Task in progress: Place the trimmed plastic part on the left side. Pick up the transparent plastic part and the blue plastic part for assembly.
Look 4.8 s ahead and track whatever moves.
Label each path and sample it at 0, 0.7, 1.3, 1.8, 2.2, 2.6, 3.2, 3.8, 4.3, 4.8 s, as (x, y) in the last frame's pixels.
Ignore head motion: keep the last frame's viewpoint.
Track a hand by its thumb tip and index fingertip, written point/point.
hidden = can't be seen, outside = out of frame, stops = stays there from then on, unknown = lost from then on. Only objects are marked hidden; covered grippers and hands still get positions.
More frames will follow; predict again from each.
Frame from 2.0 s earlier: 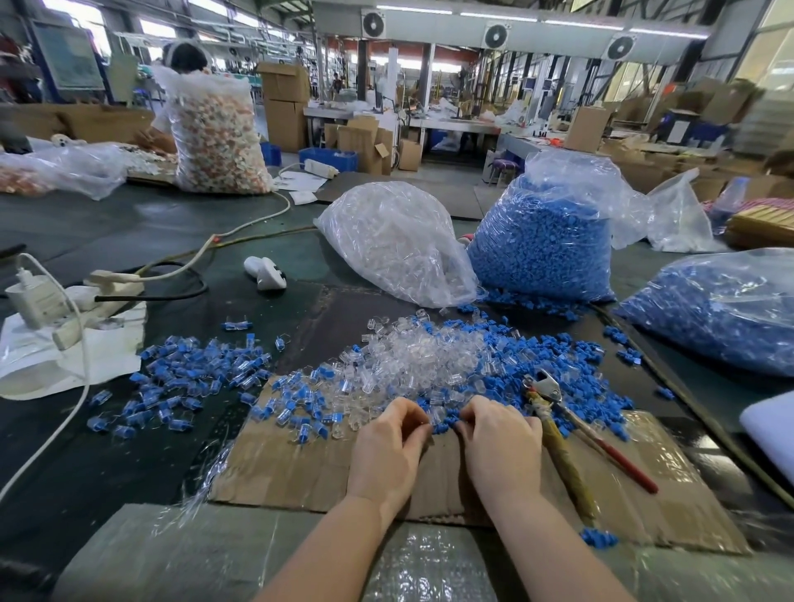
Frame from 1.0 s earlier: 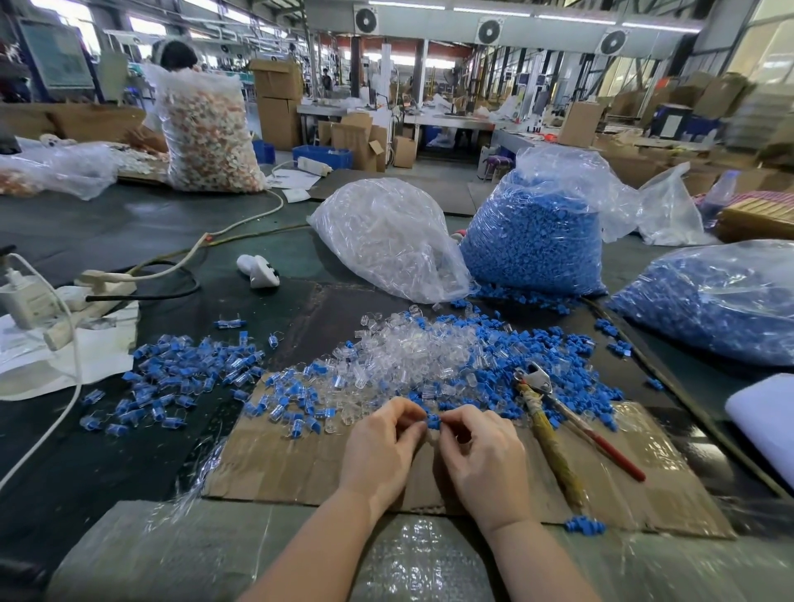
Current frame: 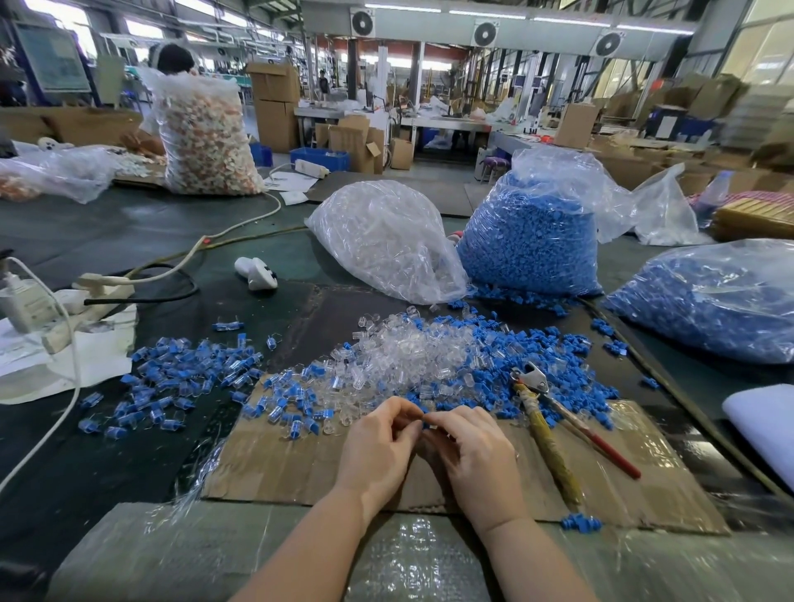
pliers with red and taped handles: (553, 425) (547, 410) (494, 402) (453, 434) (448, 432) (447, 425) (533, 411) (536, 400) (546, 424) (546, 424)
small blue and clear plastic part: (424, 422) (422, 421) (406, 391) (398, 384) (399, 383) (396, 385) hidden hidden hidden hidden
small clear plastic part: hidden hidden hidden hidden hidden hidden hidden (409, 402) (431, 415) (426, 417)
left hand: (419, 419)/(430, 419) (418, 420)/(425, 420) (406, 395)/(410, 387) (391, 384)/(395, 381) (389, 383)/(395, 379) (387, 382)/(393, 377) (292, 376)/(300, 362) (413, 400)/(421, 385) (434, 421)/(441, 405) (423, 417)/(434, 410)
right hand: (416, 434)/(424, 422) (517, 409)/(553, 389) (482, 397)/(493, 416) (456, 470)/(444, 460) (455, 462)/(441, 454) (444, 457)/(427, 445) (509, 418)/(543, 379) (498, 432)/(494, 404) (428, 425)/(426, 402) (447, 395)/(447, 396)

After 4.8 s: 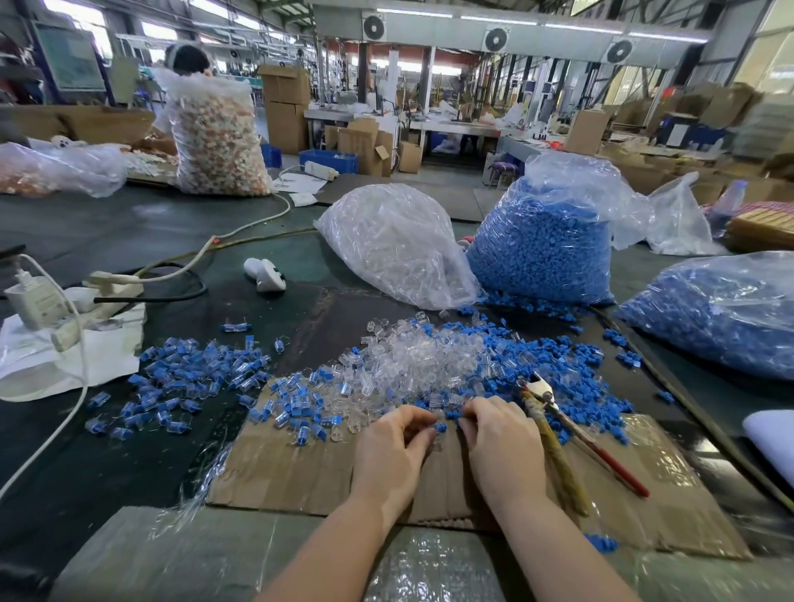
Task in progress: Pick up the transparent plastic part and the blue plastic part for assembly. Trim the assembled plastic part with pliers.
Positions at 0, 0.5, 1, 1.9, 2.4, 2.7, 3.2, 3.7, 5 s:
pliers with red and taped handles: (561, 436) (561, 436) (561, 436) (561, 436) (561, 436) (561, 436) (561, 436) (561, 436) (548, 415)
small blue plastic part: hidden (461, 422) (460, 431) (452, 427) (446, 428) stops
right hand: (458, 404)/(458, 405) (462, 415)/(461, 421) (467, 431)/(465, 434) (455, 428)/(462, 441) (451, 431)/(458, 443) (447, 436)/(456, 448) (446, 438)/(452, 443) (448, 451)/(437, 430) (523, 410)/(562, 389)

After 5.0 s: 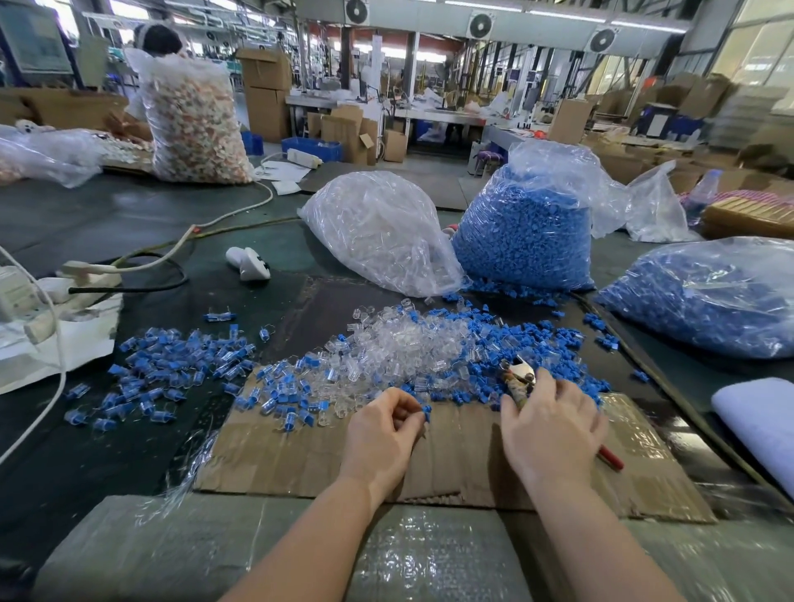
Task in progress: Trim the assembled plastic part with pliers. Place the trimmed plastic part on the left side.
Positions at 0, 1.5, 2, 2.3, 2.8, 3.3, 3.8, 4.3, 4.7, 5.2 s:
pliers with red and taped handles: (528, 395) (458, 418) (459, 419) (460, 420) (517, 395) (534, 399) (548, 412) stops
small clear plastic part: (424, 411) (407, 377) (408, 376) (408, 376) (308, 360) hidden hidden hidden hidden hidden
small blue plastic part: (427, 411) (408, 378) (409, 377) (409, 377) (312, 361) hidden hidden hidden hidden hidden
left hand: (422, 413)/(427, 413) (400, 378)/(405, 378) (400, 376)/(405, 378) (401, 375)/(407, 375) (295, 356)/(300, 347) (387, 383)/(392, 367) (420, 403)/(427, 378) (417, 405)/(427, 385) (421, 404)/(425, 387) (409, 401)/(419, 378)
right hand: (505, 390)/(542, 370) (463, 456)/(448, 449) (463, 452)/(463, 447) (460, 441)/(460, 447) (503, 417)/(523, 376) (510, 402)/(545, 374) (486, 387)/(477, 365) (470, 398)/(465, 390) (456, 422)/(445, 394) (449, 423)/(447, 398)

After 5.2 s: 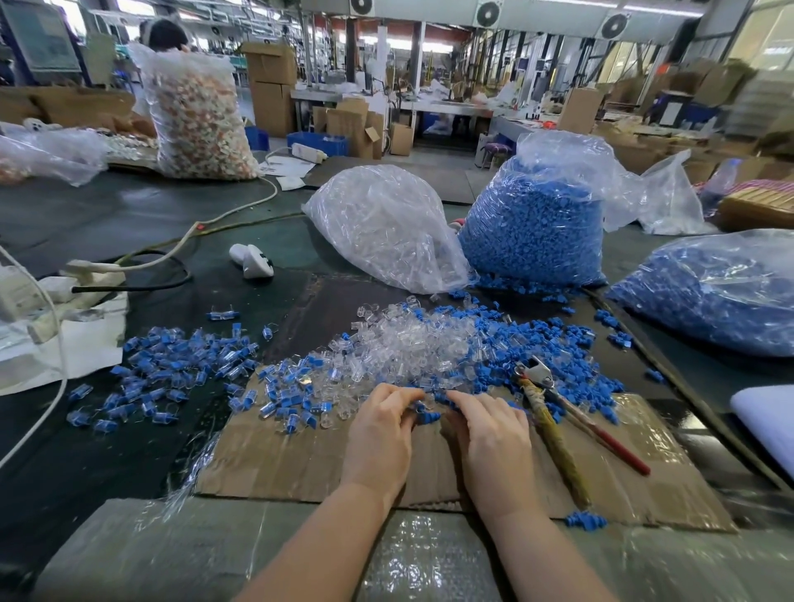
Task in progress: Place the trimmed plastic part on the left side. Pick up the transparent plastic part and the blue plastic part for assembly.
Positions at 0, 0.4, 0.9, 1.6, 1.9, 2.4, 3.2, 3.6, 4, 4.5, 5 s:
small blue and clear plastic part: hidden hidden (421, 409) (425, 412) (428, 416) (429, 416) (293, 362) hidden hidden hidden hidden
small blue and clear plastic part: hidden hidden hidden hidden hidden hidden hidden hidden (409, 405) (425, 409) (429, 414)
left hand: (414, 404)/(424, 380) (413, 405)/(424, 399) (417, 414)/(427, 391) (419, 418)/(428, 397) (423, 417)/(426, 393) (425, 423)/(429, 406) (270, 364)/(284, 348) (382, 384)/(390, 368) (414, 397)/(414, 382) (419, 407)/(426, 399) (427, 414)/(436, 403)
right hand: (456, 426)/(454, 400) (448, 433)/(441, 410) (446, 426)/(448, 423) (432, 417)/(440, 430) (441, 417)/(445, 433) (436, 420)/(446, 439) (467, 411)/(467, 422) (453, 418)/(456, 418) (436, 426)/(442, 428) (438, 430)/(433, 415) (440, 426)/(436, 419)

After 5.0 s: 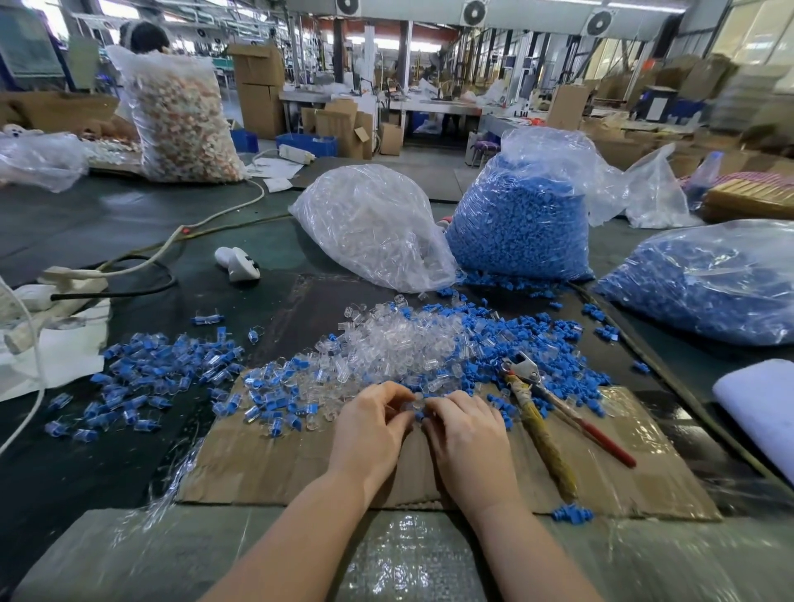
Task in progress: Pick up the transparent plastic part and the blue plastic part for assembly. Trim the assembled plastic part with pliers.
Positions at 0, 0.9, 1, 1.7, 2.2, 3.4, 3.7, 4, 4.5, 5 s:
pliers with red and taped handles: (546, 415) (546, 415) (546, 415) (546, 415) (546, 415) (546, 415) (546, 415) (538, 406) (480, 397) (448, 425)
small blue and clear plastic part: (417, 412) (417, 415) (418, 415) (419, 412) (421, 412) (420, 413) (417, 411) (416, 409) (406, 388) (398, 381)
left hand: (414, 412)/(423, 401) (408, 406)/(418, 395) (407, 407)/(418, 397) (411, 410)/(430, 400) (414, 414)/(421, 405) (418, 410)/(423, 405) (414, 409)/(418, 405) (413, 408)/(419, 404) (401, 390)/(403, 383) (390, 379)/(390, 374)
right hand: (428, 423)/(424, 417) (428, 421)/(436, 429) (429, 423)/(437, 432) (427, 411)/(430, 423) (421, 427)/(412, 405) (413, 425)/(414, 408) (473, 408)/(480, 377) (523, 410)/(572, 391) (473, 393)/(487, 424) (453, 461)/(437, 458)

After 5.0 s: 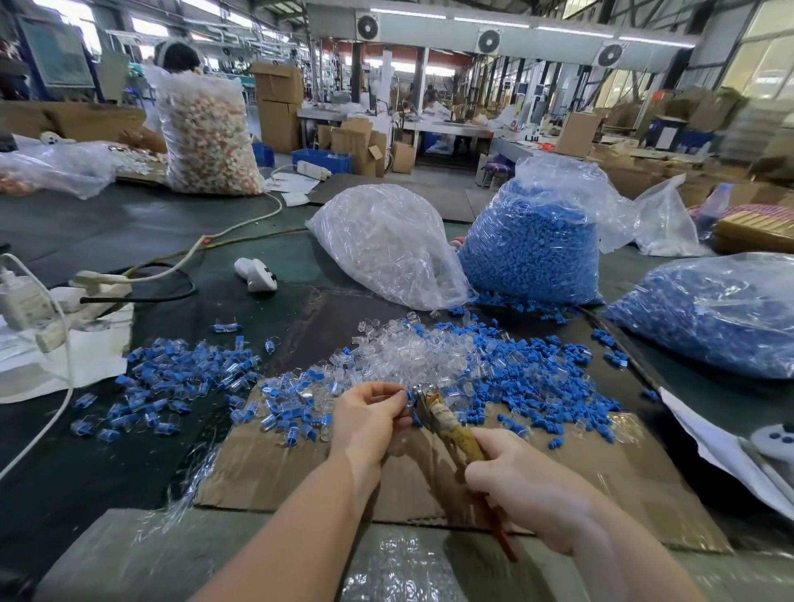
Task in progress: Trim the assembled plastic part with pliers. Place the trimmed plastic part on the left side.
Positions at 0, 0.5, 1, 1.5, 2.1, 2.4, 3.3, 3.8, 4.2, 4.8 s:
pliers with red and taped handles: (463, 443) (459, 440) (460, 442) (503, 414) (547, 428) (548, 421) (560, 438) stops
small blue and clear plastic part: (411, 397) (408, 393) (411, 396) (326, 372) hidden hidden hidden hidden hidden hidden
left hand: (402, 395)/(402, 390) (398, 392)/(401, 388) (403, 394)/(405, 388) (317, 373)/(323, 364) (393, 403)/(401, 388) (432, 416)/(439, 400) (434, 421)/(437, 394) (438, 422)/(442, 407) (429, 418)/(433, 416) (429, 420)/(432, 410)
right hand: (464, 479)/(450, 475) (464, 474)/(443, 474) (462, 469)/(461, 475) (499, 445)/(497, 396) (530, 432)/(565, 395) (520, 427)/(554, 387) (450, 439)/(436, 418) (454, 445)/(438, 426) (454, 451)/(451, 437) (459, 452)/(454, 440)

